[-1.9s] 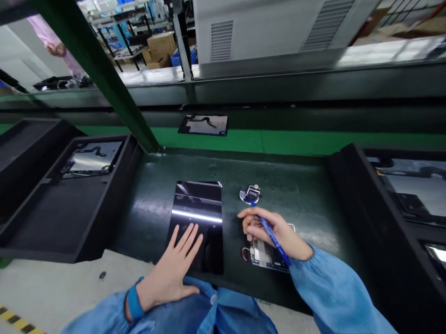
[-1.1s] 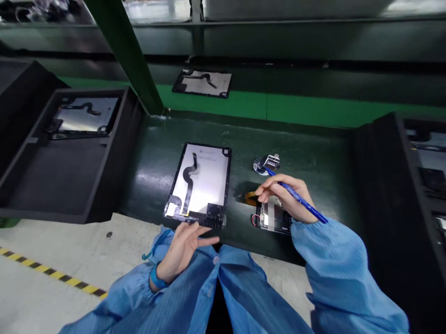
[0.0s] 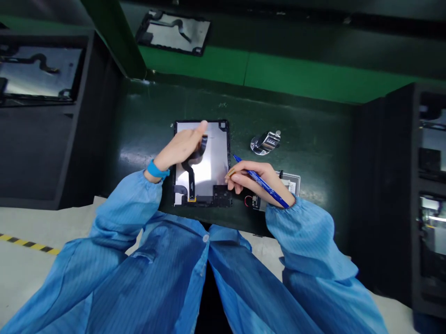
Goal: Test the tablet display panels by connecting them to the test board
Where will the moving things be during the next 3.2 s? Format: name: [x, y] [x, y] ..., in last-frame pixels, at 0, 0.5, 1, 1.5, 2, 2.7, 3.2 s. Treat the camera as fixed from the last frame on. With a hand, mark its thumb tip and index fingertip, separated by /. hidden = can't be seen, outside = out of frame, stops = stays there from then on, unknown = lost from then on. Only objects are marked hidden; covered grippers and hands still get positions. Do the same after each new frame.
blue pen: [262, 183] [263, 187] [261, 187] [264, 188] [264, 189] [258, 194] [247, 214]
orange flex cable: [233, 174] [234, 176] [234, 180] [236, 182] [236, 183] [234, 186] [232, 167]
left hand: [208, 119]/[199, 154] [227, 172]/[223, 180] [222, 173]/[224, 179] [223, 174]/[224, 179] [222, 176]/[225, 181] [226, 186]/[228, 190] [179, 174]/[176, 152]
right hand: [228, 176]/[227, 179] [231, 176]/[229, 183] [229, 178]/[229, 186] [231, 179]/[231, 187] [232, 180]/[231, 188] [229, 188]/[238, 197] [212, 186]/[221, 196]

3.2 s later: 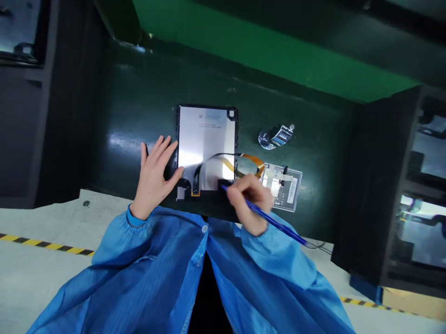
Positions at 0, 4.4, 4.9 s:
blue pen: [265, 215] [391, 294] outside
clear protective film: hidden [256, 211] [264, 250]
right hand: [225, 184]/[233, 194] [290, 279]/[315, 280] [324, 309]/[375, 331]

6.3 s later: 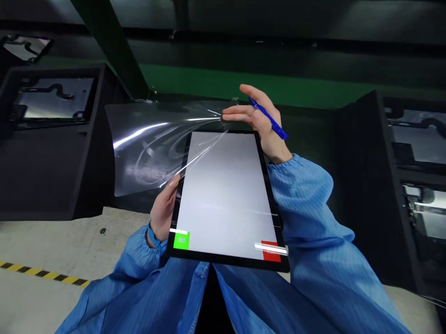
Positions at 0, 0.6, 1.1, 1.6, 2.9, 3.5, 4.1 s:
tablet display panel: [226, 194] [232, 187] [232, 185] [223, 181] [223, 182] [225, 185] [226, 186]
blue pen: [268, 118] [266, 120] [269, 120] [271, 119] [153, 271] [129, 273] [128, 271]
clear protective film: [160, 144] [162, 145] [161, 144] [168, 146] [160, 200] [158, 209] [159, 210]
left hand: [180, 175]/[183, 162] [183, 173]/[194, 160] [181, 173]/[186, 162] [182, 174]/[192, 167] [191, 179]/[200, 181] [193, 186]/[197, 187] [189, 193]/[184, 191]
right hand: [250, 111]/[239, 87] [253, 111]/[237, 97] [260, 112]/[240, 95] [259, 112]/[244, 92] [137, 273]/[110, 264] [125, 289]/[98, 286] [129, 280]/[104, 280]

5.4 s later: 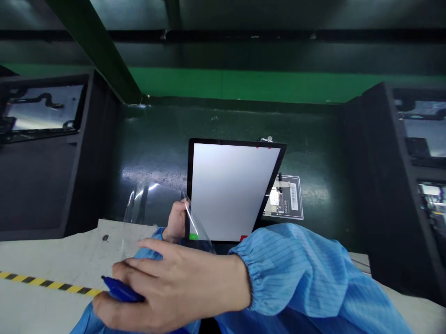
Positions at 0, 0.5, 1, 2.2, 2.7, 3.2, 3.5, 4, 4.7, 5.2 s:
tablet display panel: hidden [207, 187] [205, 190] hidden [191, 181] [199, 234] [190, 207] [195, 197] [196, 195] [177, 93]
blue pen: [129, 295] [178, 252] [219, 215] [299, 195] [303, 206] [313, 220] [273, 167] [257, 196] [284, 161] [288, 163]
orange flex cable: hidden [248, 191] [248, 191] [248, 191] [248, 191] [250, 183] [251, 178] [233, 187] [247, 188] [247, 188]
clear protective film: [157, 223] [211, 212] [205, 190] hidden [190, 181] hidden hidden hidden hidden hidden

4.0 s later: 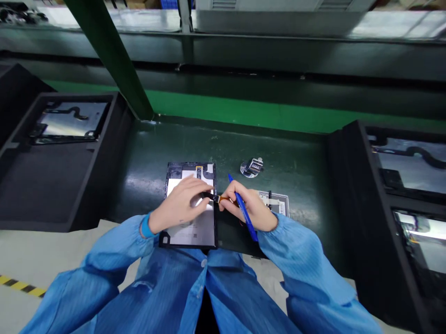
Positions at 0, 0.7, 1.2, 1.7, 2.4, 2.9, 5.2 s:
tablet display panel: [190, 205] [191, 204] [179, 131] [209, 86] [159, 93] stops
tablet display panel: [71, 120] [71, 120] [71, 120] [71, 120] [68, 118] [44, 117] hidden
tablet display panel: hidden hidden hidden hidden [71, 128] [50, 128] hidden
blue pen: [243, 209] [270, 180] [273, 182] [268, 187] [239, 200] [257, 203] [269, 206]
orange flex cable: [223, 199] [233, 200] [233, 200] [233, 200] [213, 200] [220, 202] [238, 191]
left hand: [202, 196]/[211, 190] [189, 237]/[202, 213] [157, 145]/[171, 140] [247, 89]/[243, 83] [55, 116]/[65, 121] [25, 120]/[36, 117] unknown
right hand: [221, 199]/[234, 201] [248, 178]/[255, 162] [256, 174]/[262, 155] [255, 177]/[253, 165] [228, 199]/[224, 189] [242, 187]/[232, 182] [243, 198]/[242, 187]

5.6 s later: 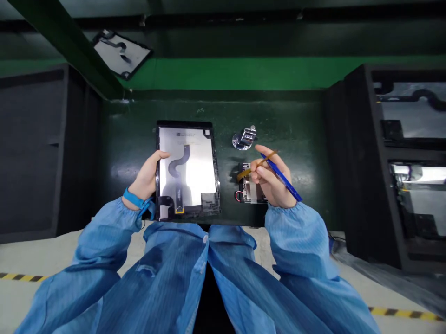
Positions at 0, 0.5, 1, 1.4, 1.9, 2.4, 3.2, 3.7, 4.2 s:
tablet display panel: [187, 172] [204, 168] [205, 170] [207, 164] [207, 164] [207, 164] [207, 164] [203, 167] [202, 166]
blue pen: [281, 177] [259, 170] [248, 168] [251, 173] [250, 176] [251, 177] [246, 185] [250, 211] [234, 212]
orange flex cable: [254, 167] [225, 178] [219, 164] [222, 169] [221, 173] [224, 173] [224, 182] [220, 177] [220, 177]
left hand: [169, 156]/[174, 151] [193, 144]/[196, 146] [212, 142]/[208, 152] [195, 146]/[219, 158] [195, 160]/[199, 175] [209, 174]/[208, 179] [215, 182]/[217, 185] [186, 174]/[182, 154] [184, 176]/[183, 153]
right hand: [255, 165]/[254, 149] [229, 167]/[232, 167] [219, 166]/[222, 169] [220, 172]/[224, 175] [219, 175]/[221, 179] [220, 174]/[222, 178] [222, 183]/[225, 188] [238, 188]/[238, 182] [207, 193]/[218, 207]

